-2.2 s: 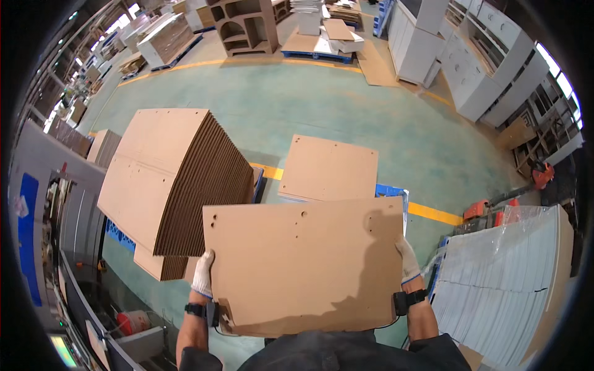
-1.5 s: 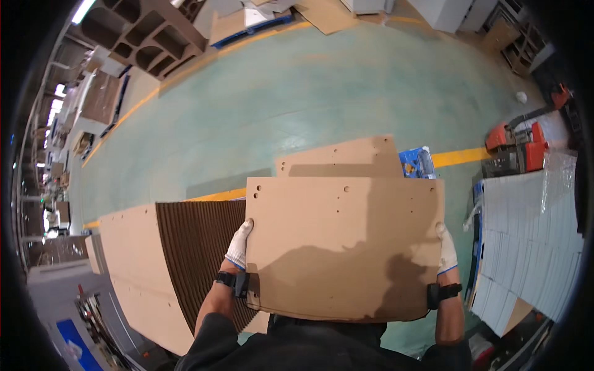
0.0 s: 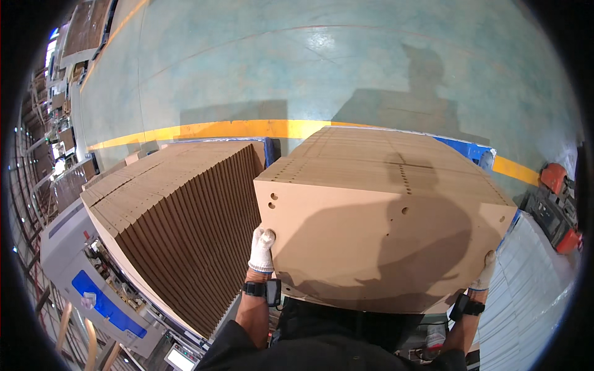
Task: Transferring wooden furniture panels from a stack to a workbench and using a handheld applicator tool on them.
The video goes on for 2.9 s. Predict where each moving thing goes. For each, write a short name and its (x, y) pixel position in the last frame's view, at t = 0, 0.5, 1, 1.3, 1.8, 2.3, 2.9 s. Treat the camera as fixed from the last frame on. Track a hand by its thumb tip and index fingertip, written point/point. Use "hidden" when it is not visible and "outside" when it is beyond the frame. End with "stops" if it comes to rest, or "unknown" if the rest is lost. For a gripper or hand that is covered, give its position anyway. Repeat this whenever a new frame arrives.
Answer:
bundle of rectangular drilled wooden panels: (385, 246) (391, 244) (397, 243) (396, 241) (392, 239) (362, 238) (371, 248)
left hand: (269, 230)/(274, 219) (274, 233)/(279, 220) (257, 234)/(269, 220) (247, 231)/(262, 220) (243, 229)/(258, 218) (241, 231)/(255, 218) (293, 243)/(293, 221)
right hand: (490, 253)/(485, 235) (490, 249)/(483, 232) (484, 249)/(471, 231) (483, 254)/(472, 227) (482, 252)/(473, 225) (492, 275)/(500, 266) (451, 283)/(459, 285)

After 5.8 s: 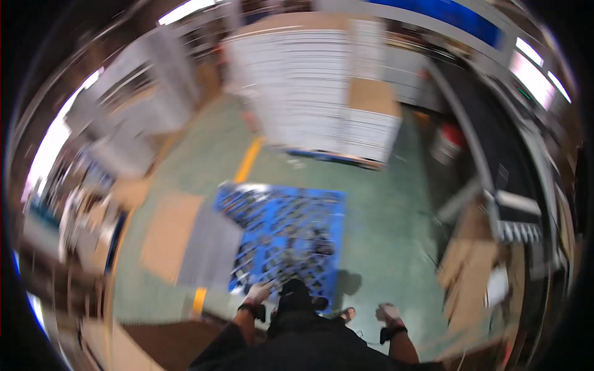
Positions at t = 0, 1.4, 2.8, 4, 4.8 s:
left hand: (268, 282)/(275, 284) (409, 246)/(406, 244) outside unknown
right hand: (381, 307)/(382, 308) (406, 350)/(399, 352) outside outside outside

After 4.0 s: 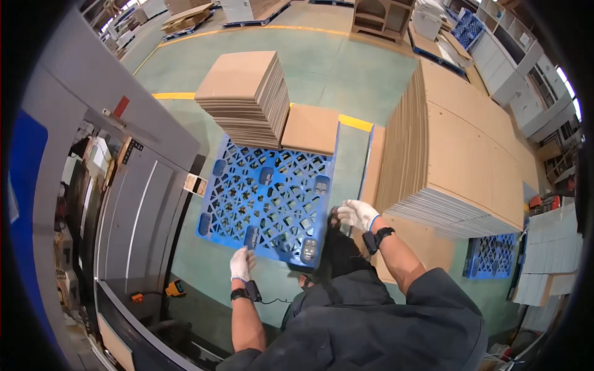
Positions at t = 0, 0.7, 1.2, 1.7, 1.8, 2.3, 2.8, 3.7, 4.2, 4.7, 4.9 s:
square grooved wooden panel: (311, 128) (311, 128) (309, 126) (323, 131) (329, 129) (325, 126) (292, 174) (184, 319) (135, 323) (131, 314) (125, 291)
left hand: (243, 248)/(246, 249) (283, 150)/(278, 153) (287, 144)/(277, 145) (298, 152)/(290, 160) (300, 155)/(293, 160) (288, 158)/(288, 169) (268, 240)/(269, 241) (189, 342)/(187, 336) (209, 346)/(213, 339) (138, 323)/(142, 316) (120, 309)/(124, 303)
right hand: (347, 201)/(343, 205) (348, 155)/(346, 159) (333, 151)/(338, 153) (345, 145)/(347, 151) (348, 140)/(349, 145) (358, 136)/(355, 136) (334, 171)/(328, 167) (208, 271)/(193, 263) (145, 300)/(129, 294) (142, 283)/(142, 283) (130, 272)/(131, 269)

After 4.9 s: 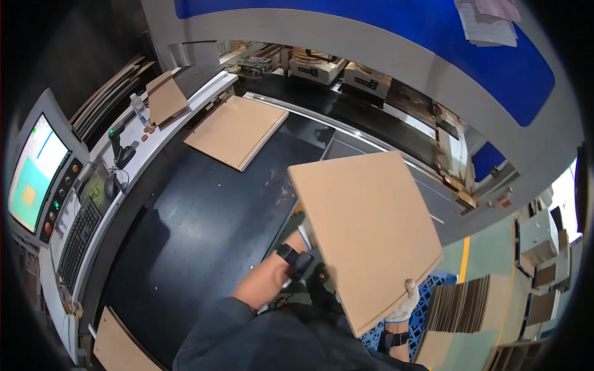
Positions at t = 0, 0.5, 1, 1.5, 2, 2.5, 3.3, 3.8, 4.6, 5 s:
square grooved wooden panel: (367, 237) (393, 179) (356, 141) (307, 110) (289, 94) (287, 76) (277, 76) (290, 79) (276, 75) (267, 88)
square grooved wooden panel with drilled holes: (237, 132) (241, 128) (236, 130) (211, 156) (205, 180) (200, 205) (203, 205) (202, 202) (205, 196) (203, 190)
left hand: (339, 216)/(345, 223) (289, 149)/(278, 132) (285, 126)/(279, 116) (265, 164)/(259, 154) (266, 194)/(249, 179) (249, 230)/(226, 218) (249, 230)/(226, 219) (241, 221)/(222, 210) (248, 219)/(228, 210) (252, 208)/(234, 206)
right hand: (409, 282)/(401, 267) (423, 227)/(417, 218) (396, 176)/(391, 175) (346, 144)/(341, 141) (327, 133)/(330, 135) (285, 129)/(280, 121) (277, 112)/(274, 107) (273, 133)/(271, 119) (275, 128)/(271, 115) (280, 124)/(276, 111)

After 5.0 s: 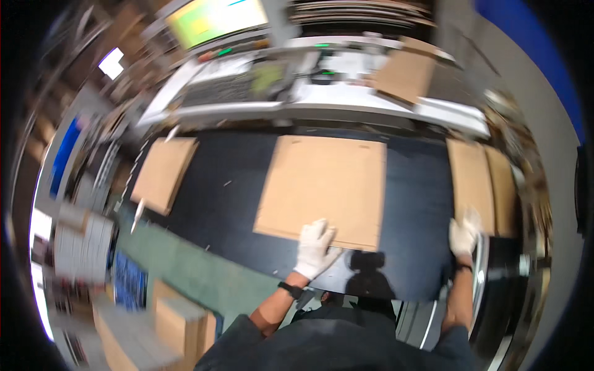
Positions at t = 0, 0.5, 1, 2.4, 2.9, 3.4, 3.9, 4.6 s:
square grooved wooden panel: (481, 188) (451, 182) (451, 182) hidden hidden hidden hidden hidden
square grooved wooden panel with drilled holes: (325, 190) (315, 192) (266, 218) (159, 187) (152, 182) stops
blue air blow gun with hose: hidden (129, 226) (129, 226) (129, 226) (129, 226) (128, 224) (126, 224) (142, 148)
left hand: (336, 250)/(330, 230) (275, 222)/(259, 216) (245, 272)/(239, 263) (162, 212)/(168, 214) (147, 205)/(153, 212) (123, 222)/(122, 221) (112, 218)/(116, 219) (172, 297)/(173, 297)
right hand: (454, 221)/(467, 206) (413, 203)/(422, 186) (338, 207)/(348, 185) (199, 184)/(204, 181) (184, 180)/(194, 182) (167, 188)/(175, 187) (120, 228)/(125, 221) (137, 155)/(141, 150)

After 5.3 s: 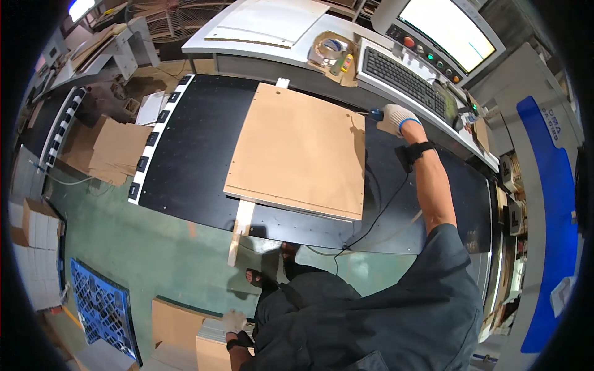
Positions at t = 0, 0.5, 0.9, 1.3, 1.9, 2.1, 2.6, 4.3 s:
blue air blow gun with hose: (376, 114) (404, 212) (375, 218) (273, 204) (257, 211) (252, 210) hidden hidden
left hand: (243, 320)/(242, 322) (233, 300)/(232, 303) (232, 294)/(233, 294) (257, 331)/(256, 332) (246, 339)/(249, 337) (231, 336)/(237, 333) (209, 334)/(207, 333) (61, 259)/(62, 262)
right hand: (380, 123)/(385, 121) (409, 219)/(413, 213) (374, 229)/(377, 222) (268, 219)/(268, 208) (261, 240)/(266, 228) (267, 266)/(272, 254) (149, 289)/(152, 284) (35, 212)/(38, 212)

